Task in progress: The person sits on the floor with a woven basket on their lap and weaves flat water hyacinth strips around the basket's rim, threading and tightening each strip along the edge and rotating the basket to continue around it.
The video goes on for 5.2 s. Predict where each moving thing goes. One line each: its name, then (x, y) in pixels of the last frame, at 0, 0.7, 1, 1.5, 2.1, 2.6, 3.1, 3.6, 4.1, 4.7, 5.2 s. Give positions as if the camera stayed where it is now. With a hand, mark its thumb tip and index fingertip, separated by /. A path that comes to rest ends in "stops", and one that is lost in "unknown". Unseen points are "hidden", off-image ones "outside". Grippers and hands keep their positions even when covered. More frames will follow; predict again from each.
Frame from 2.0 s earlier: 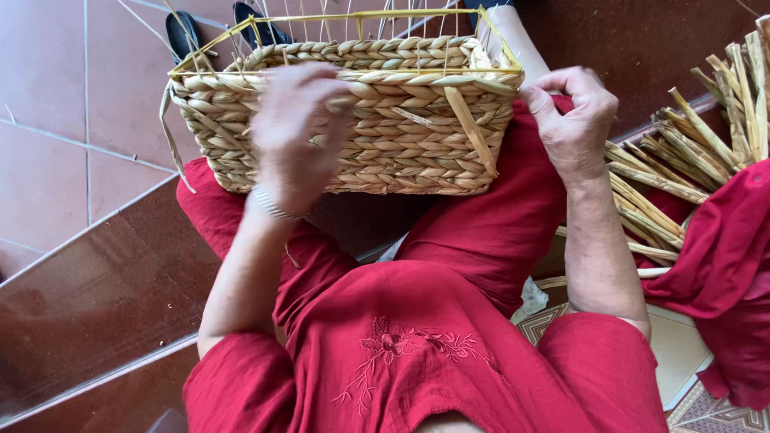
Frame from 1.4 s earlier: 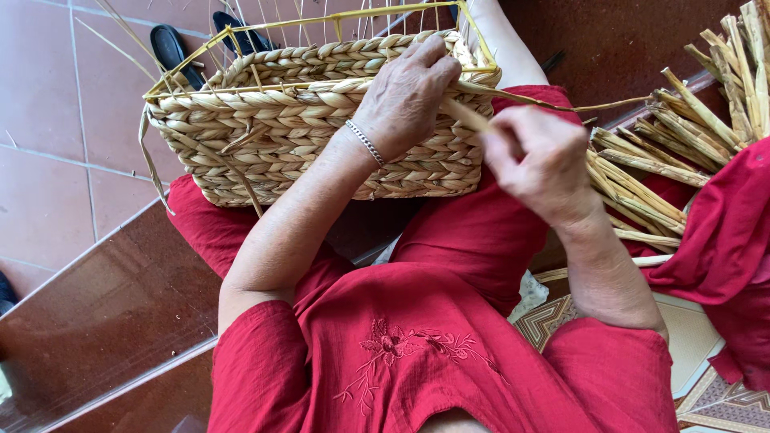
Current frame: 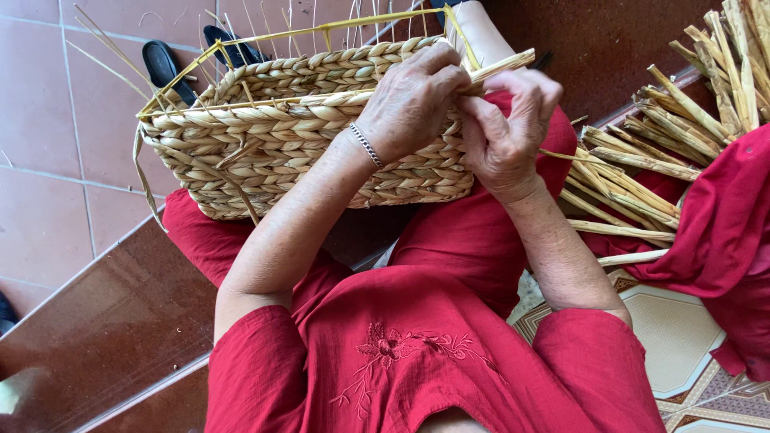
long thin water hyacinth strip: (563, 156) (536, 143) (524, 137) (506, 128) (515, 113) (478, 50) (481, 83) (469, 128) (453, 119) (435, 108) (413, 124)
short wide water hyacinth strip: (498, 69) (475, 101) (472, 118) (484, 107) (487, 108) (474, 143) (480, 143) (490, 130) (486, 129) stops
left hand: (452, 95)/(462, 85) (455, 112)/(463, 88) (446, 105)/(451, 92) (451, 81)/(452, 79) (455, 89)/(451, 83) (450, 84)/(460, 88) (458, 112)/(473, 105) (456, 99)/(460, 100) unknown
right hand: (468, 100)/(469, 99) (474, 91)/(496, 91) (479, 103)/(488, 126) (503, 139)/(535, 116) (504, 113)/(503, 111) (458, 123)/(467, 115) (464, 125)/(471, 115) (466, 124)/(484, 111) (462, 125)/(463, 114) (494, 109)/(489, 103) (478, 111)/(475, 107)

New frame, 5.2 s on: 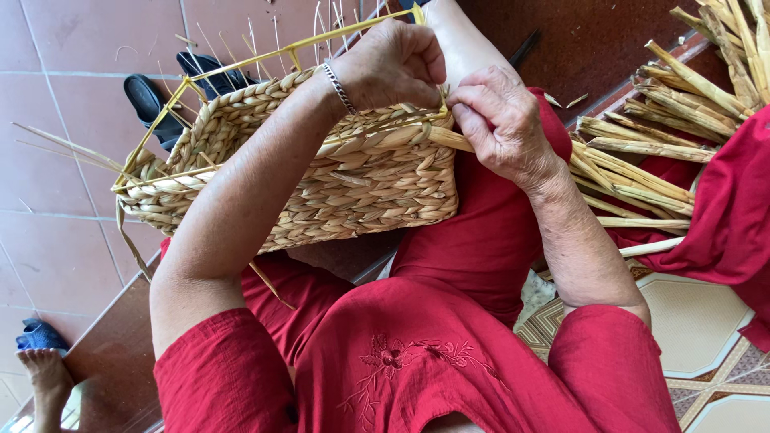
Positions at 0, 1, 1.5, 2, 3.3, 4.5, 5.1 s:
woven water hyacinth basket with yellow frame: (291, 154) (289, 151) (290, 143) (288, 141) (281, 138) (345, 157) (285, 205)
long thin water hyacinth strip: (391, 125) (440, 94) (519, 68) (512, 49) (484, 104) (301, 333) (300, 344)
short wide water hyacinth strip: (450, 138) (450, 138) (462, 119) (464, 106) hidden hidden hidden
left hand: (440, 101)/(440, 81) (422, 88)/(412, 80) (424, 114)/(407, 89) (415, 91)/(425, 65) (455, 59)/(436, 63) (247, 239)/(240, 232) (246, 239)/(231, 237)
right hand: (457, 103)/(453, 100) (456, 92)/(455, 94) (590, 55)/(590, 58) (581, 47)/(580, 30) (464, 40)/(457, 56) (490, 176)/(516, 119) (283, 231)/(262, 235)

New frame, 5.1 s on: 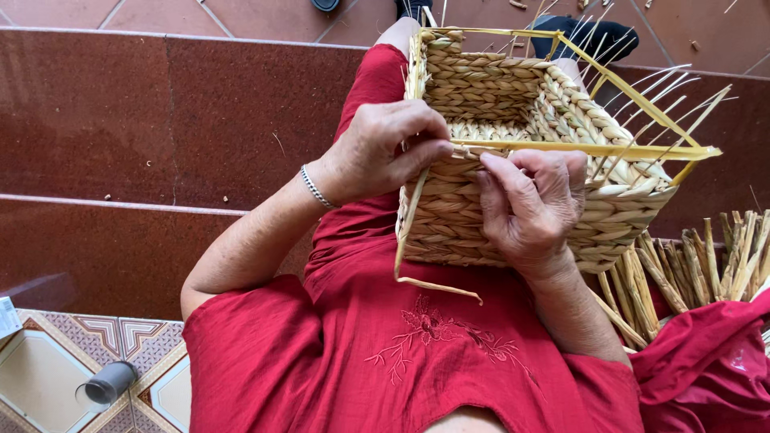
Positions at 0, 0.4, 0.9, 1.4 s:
woven water hyacinth basket with yellow frame: (532, 156) (537, 155) (537, 158) (544, 178)
long thin water hyacinth strip: (399, 259) (398, 248) (402, 249) (395, 280)
left hand: (450, 149)/(443, 137) (449, 157)/(455, 139) (451, 165)/(459, 150) (459, 170)/(452, 158)
right hand: (480, 169)/(485, 159) (480, 156)/(474, 138) (481, 174)/(470, 165) (546, 235)/(551, 238)

